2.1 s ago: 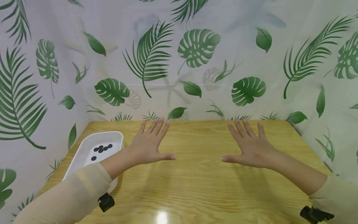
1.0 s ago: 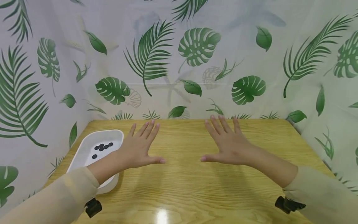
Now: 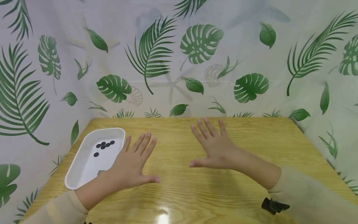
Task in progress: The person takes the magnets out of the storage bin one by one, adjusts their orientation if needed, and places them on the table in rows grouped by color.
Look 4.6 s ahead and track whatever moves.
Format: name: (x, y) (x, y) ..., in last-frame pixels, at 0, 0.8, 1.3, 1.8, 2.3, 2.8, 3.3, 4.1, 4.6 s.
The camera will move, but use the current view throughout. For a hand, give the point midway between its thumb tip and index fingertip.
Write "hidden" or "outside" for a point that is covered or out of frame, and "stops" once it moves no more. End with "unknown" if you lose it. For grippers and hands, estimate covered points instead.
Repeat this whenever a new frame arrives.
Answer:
left hand: (165, 154) (160, 158) (151, 159) (143, 160) (130, 162) (115, 165) (103, 169) (96, 179) (95, 183)

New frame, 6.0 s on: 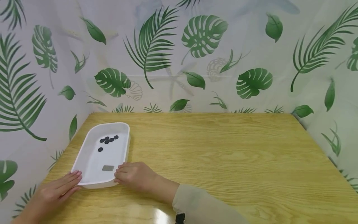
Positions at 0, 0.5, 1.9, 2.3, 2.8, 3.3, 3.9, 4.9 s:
white plastic storage bin: (102, 153) (108, 153) (131, 148) (136, 147) (141, 146) (146, 148) (151, 149) (164, 150)
left hand: (94, 180) (101, 179) (125, 170) (130, 168) (135, 168) (139, 169) (145, 171) (156, 171)
right hand: (126, 172) (132, 171) (156, 164) (160, 163) (165, 163) (169, 165) (174, 167) (186, 169)

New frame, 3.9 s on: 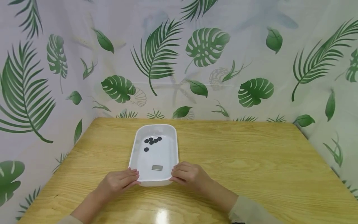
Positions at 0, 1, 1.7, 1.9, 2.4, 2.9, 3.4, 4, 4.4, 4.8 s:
white plastic storage bin: (154, 154) (167, 154) (176, 155) (177, 155) (186, 156) (190, 156) (191, 158) (195, 161) (196, 161) (197, 163)
left hand: (148, 175) (158, 176) (167, 175) (169, 174) (177, 176) (180, 178) (181, 181) (184, 184) stops
right hand: (176, 172) (188, 174) (197, 175) (200, 176) (209, 178) (213, 179) (214, 182) (218, 186) (219, 187) (220, 189)

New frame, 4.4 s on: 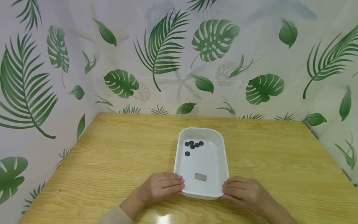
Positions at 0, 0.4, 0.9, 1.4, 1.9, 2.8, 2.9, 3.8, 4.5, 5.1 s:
left hand: (188, 183) (187, 185) (190, 188) stops
right hand: (224, 188) (226, 191) (226, 192) (227, 187) (226, 168) (212, 146) (211, 142) (197, 113) (195, 118) (192, 134)

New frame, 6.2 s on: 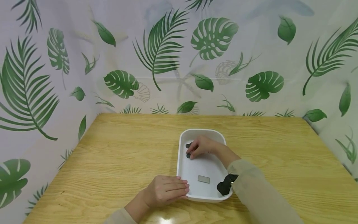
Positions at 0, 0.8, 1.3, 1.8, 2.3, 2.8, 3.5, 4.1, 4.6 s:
black round magnet: (189, 156) (189, 154) (188, 148) (189, 142) (190, 138) (191, 133) (195, 124) (208, 121) (219, 123)
right hand: (194, 152) (193, 152) (192, 146) (192, 141) (194, 137) (195, 133) (199, 125) (211, 121) (221, 123)

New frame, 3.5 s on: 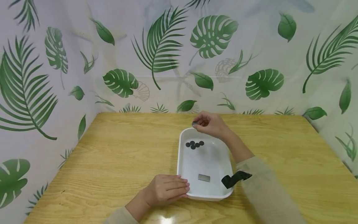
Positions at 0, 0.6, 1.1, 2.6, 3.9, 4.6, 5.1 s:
black round magnet: (195, 123) (207, 119) (219, 121) (237, 140) stops
right hand: (199, 124) (211, 120) (221, 122) (237, 138) (238, 134) (232, 120) (223, 114)

